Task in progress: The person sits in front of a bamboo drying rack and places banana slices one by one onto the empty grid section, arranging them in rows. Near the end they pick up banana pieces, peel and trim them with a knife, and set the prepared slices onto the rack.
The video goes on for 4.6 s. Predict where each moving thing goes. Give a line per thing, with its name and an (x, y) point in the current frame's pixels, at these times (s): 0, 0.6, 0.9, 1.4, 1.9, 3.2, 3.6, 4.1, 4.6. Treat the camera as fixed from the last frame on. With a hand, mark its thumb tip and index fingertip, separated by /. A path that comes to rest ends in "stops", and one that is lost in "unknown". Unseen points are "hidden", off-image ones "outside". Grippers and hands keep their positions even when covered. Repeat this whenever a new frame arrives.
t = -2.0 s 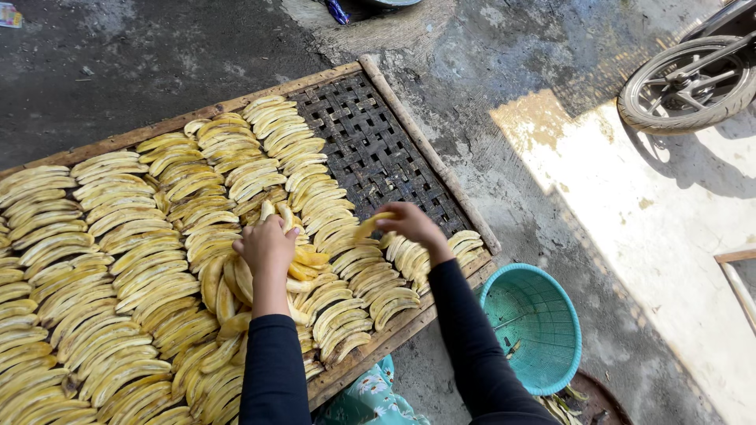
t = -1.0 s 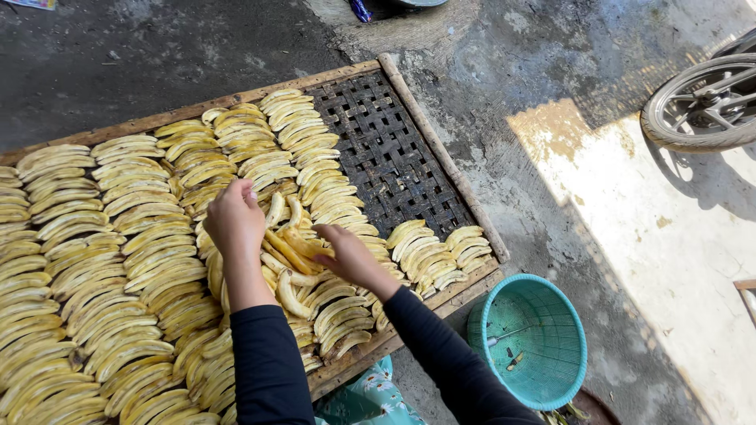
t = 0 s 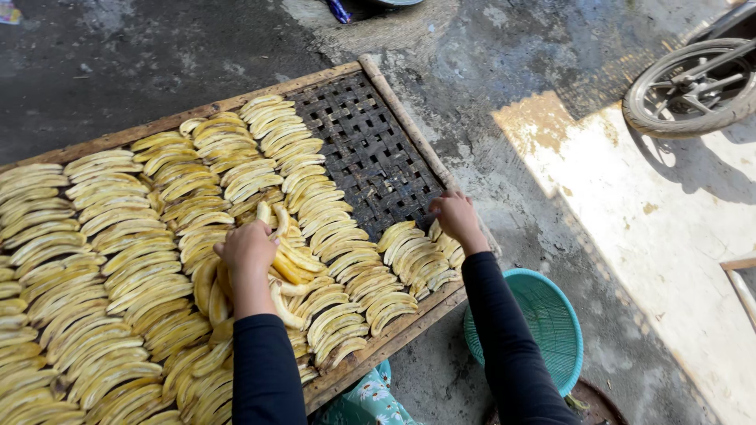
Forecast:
pale yellow banana slice: hidden (270, 263) (305, 266) (363, 234) (415, 221) (404, 230) hidden hidden hidden
pale yellow banana slice: hidden hidden hidden hidden hidden (313, 222) (403, 219) stops
pale yellow banana slice: hidden hidden hidden hidden hidden (254, 271) (284, 235) (350, 239) (391, 209)
left hand: (278, 241)/(268, 235) (254, 247)/(246, 237) (264, 247)/(233, 235) (260, 247)/(236, 236) (251, 250)/(235, 238) (272, 217)/(280, 221) (296, 217)/(307, 207) (358, 231)/(343, 213) (289, 205)/(283, 194)
right hand: (431, 212)/(425, 206) (273, 267)/(281, 252) (309, 269)/(310, 257) (370, 222)/(368, 216) (420, 212)/(418, 205) (320, 226)/(316, 217) (390, 215)/(386, 209) (363, 228)/(353, 218) (406, 194)/(405, 189)

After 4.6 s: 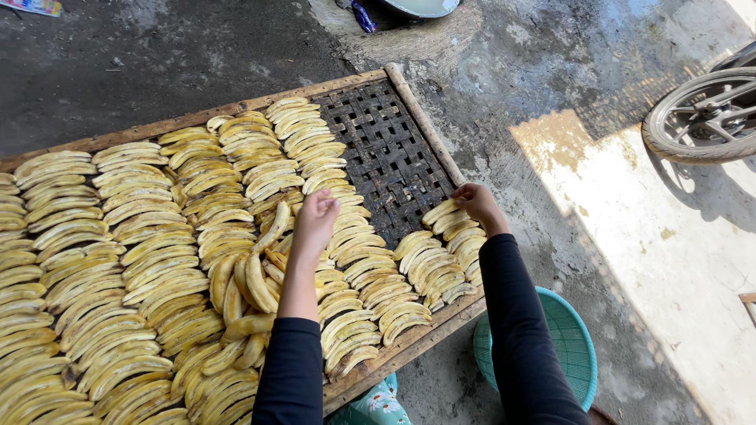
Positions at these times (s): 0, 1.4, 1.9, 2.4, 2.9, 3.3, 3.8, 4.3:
pale yellow banana slice: hidden (425, 213) (448, 207) (435, 212) stops
pale yellow banana slice: hidden hidden hidden (278, 231) (290, 232) (381, 226) (387, 243) (395, 248)
pale yellow banana slice: hidden hidden hidden (270, 229) (291, 206) (342, 223) (350, 212) (361, 215)
long banana slice: hidden hidden hidden hidden hidden (262, 235) (262, 235) (274, 224)
left hand: (339, 201)/(332, 190) (270, 227)/(257, 221) (271, 233)/(254, 225) (252, 241)/(240, 227) (276, 208)/(278, 199) (320, 212)/(330, 207) (313, 201)/(314, 197) (273, 241)/(256, 222)
right hand: (450, 198)/(449, 192) (416, 205)/(417, 199) (418, 222)/(417, 212) (297, 260)/(275, 249) (294, 218)/(292, 204) (367, 213)/(359, 210) (363, 223)/(371, 217) (358, 209)/(361, 204)

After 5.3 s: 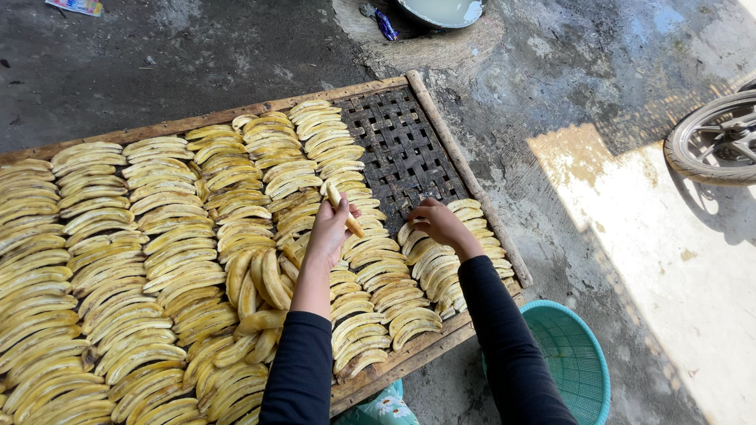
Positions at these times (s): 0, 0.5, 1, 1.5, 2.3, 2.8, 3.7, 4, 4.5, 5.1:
long banana slice: (344, 210) (351, 206) (349, 207) (368, 219) (374, 215) (397, 216) (371, 228) hidden hidden hidden
pale yellow banana slice: hidden hidden hidden hidden hidden hidden (269, 259) (343, 227) (366, 221) (340, 231)
left hand: (348, 192)/(353, 189) (358, 199)/(356, 182) (357, 198)/(351, 181) (372, 208)/(362, 198) (374, 212)/(368, 195) (299, 180)/(287, 170) (253, 258)/(238, 240) (264, 285)/(268, 277) (263, 288)/(271, 279) (260, 285)/(256, 276)
right hand: (409, 226)/(406, 219) (416, 227)/(418, 225) (444, 222)/(444, 205) (386, 229)/(383, 214) (392, 212)/(390, 202) (399, 201)/(396, 197) (275, 272)/(281, 265) (345, 225)/(348, 221) (358, 218)/(357, 203) (285, 279)/(281, 267)

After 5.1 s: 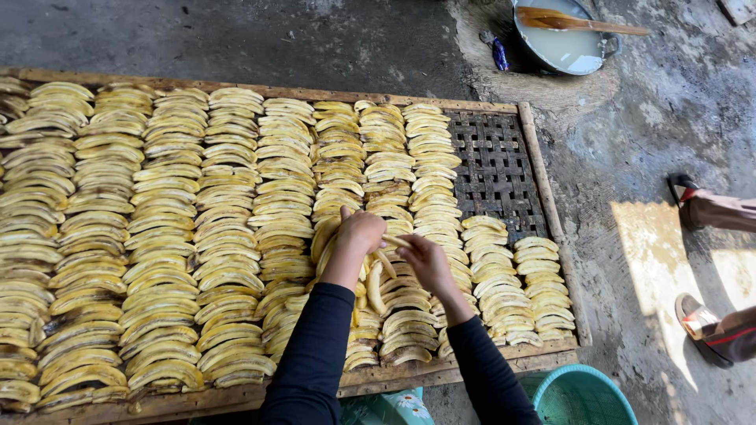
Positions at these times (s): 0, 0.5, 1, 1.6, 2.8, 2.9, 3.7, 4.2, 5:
pale yellow banana slice: (397, 242) (470, 219) (458, 209) (470, 211) hidden hidden hidden hidden hidden
pale yellow banana slice: hidden hidden (387, 180) (400, 192) (453, 204) (449, 204) (433, 206) hidden hidden
pale yellow banana slice: hidden hidden hidden hidden hidden hidden (430, 212) (460, 195) (467, 202)
pale yellow banana slice: hidden hidden hidden hidden hidden hidden (419, 210) (392, 194) (436, 188)
left hand: (387, 246)/(384, 238) (369, 230)/(371, 235) (410, 193)/(400, 180) (416, 201)/(399, 172) (372, 193)/(355, 180) (368, 191)/(351, 178) (393, 188)/(401, 200) (392, 174)/(399, 173) (422, 175)/(406, 161)
right hand: (400, 250)/(398, 239) (490, 206)/(487, 201) (467, 198)/(462, 194) (418, 202)/(410, 194) (457, 194)/(456, 188) (456, 195)/(454, 185) (400, 224)/(405, 207) (441, 180)/(435, 174) (453, 168)/(448, 163)

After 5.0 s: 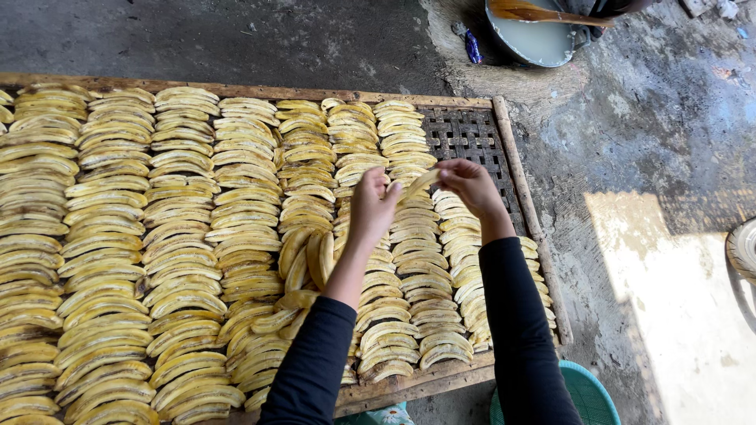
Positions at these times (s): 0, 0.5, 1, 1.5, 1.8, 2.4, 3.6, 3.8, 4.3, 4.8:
pale yellow banana slice: (419, 184) (442, 185) (453, 189) stops
pale yellow banana slice: hidden hidden hidden (415, 251) (520, 225) (535, 238) (528, 238) (525, 240) stops
pale yellow banana slice: hidden hidden hidden (396, 243) (458, 254) (465, 246) (466, 245) (466, 247) (492, 246) (515, 232)
left hand: (403, 178)/(384, 161) (290, 137)/(284, 128) (321, 261)/(310, 253) (404, 239)/(411, 237) (477, 221)/(479, 225) (480, 235)/(486, 231) (477, 239)/(478, 225) (478, 240)/(478, 227) (506, 250)/(481, 221) (349, 245)/(350, 225)
right hand: (439, 167)/(432, 161) (433, 175)/(436, 165) (333, 274)/(335, 245) (422, 261)/(418, 243) (525, 224)/(519, 214) (549, 238)/(553, 226) (555, 234)/(546, 226) (533, 236)/(526, 226) (514, 242)/(507, 236) (530, 223)/(536, 216)

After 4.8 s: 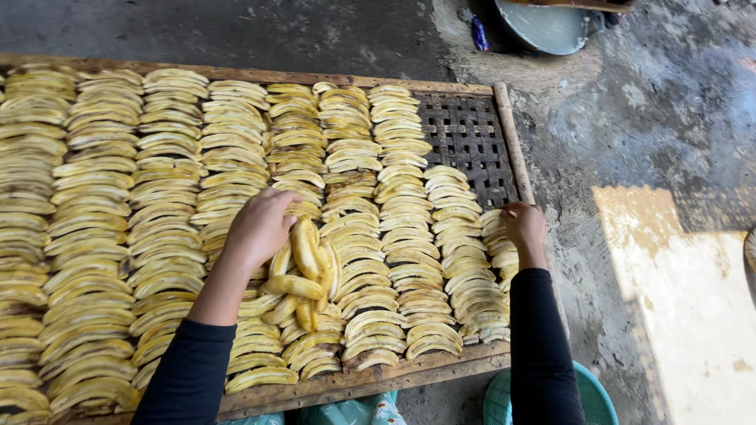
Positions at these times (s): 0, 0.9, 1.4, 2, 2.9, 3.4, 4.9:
pale yellow banana slice: hidden (318, 258) (333, 257) (441, 162) (493, 205) stops
pale yellow banana slice: hidden (279, 244) (278, 245) (306, 218) (348, 228) (418, 212) (489, 208)
left hand: (296, 217)/(299, 196) (309, 270)/(277, 220) (292, 242)/(285, 223) (298, 210)/(305, 198) (334, 218)/(344, 211) (398, 224)/(388, 201) (283, 286)/(284, 262)
right hand: (505, 205)/(512, 197) (293, 257)/(302, 251) (345, 241)/(344, 239) (450, 152)/(452, 150) (504, 200)/(507, 192) (435, 205)/(431, 200) (300, 297)/(314, 278)

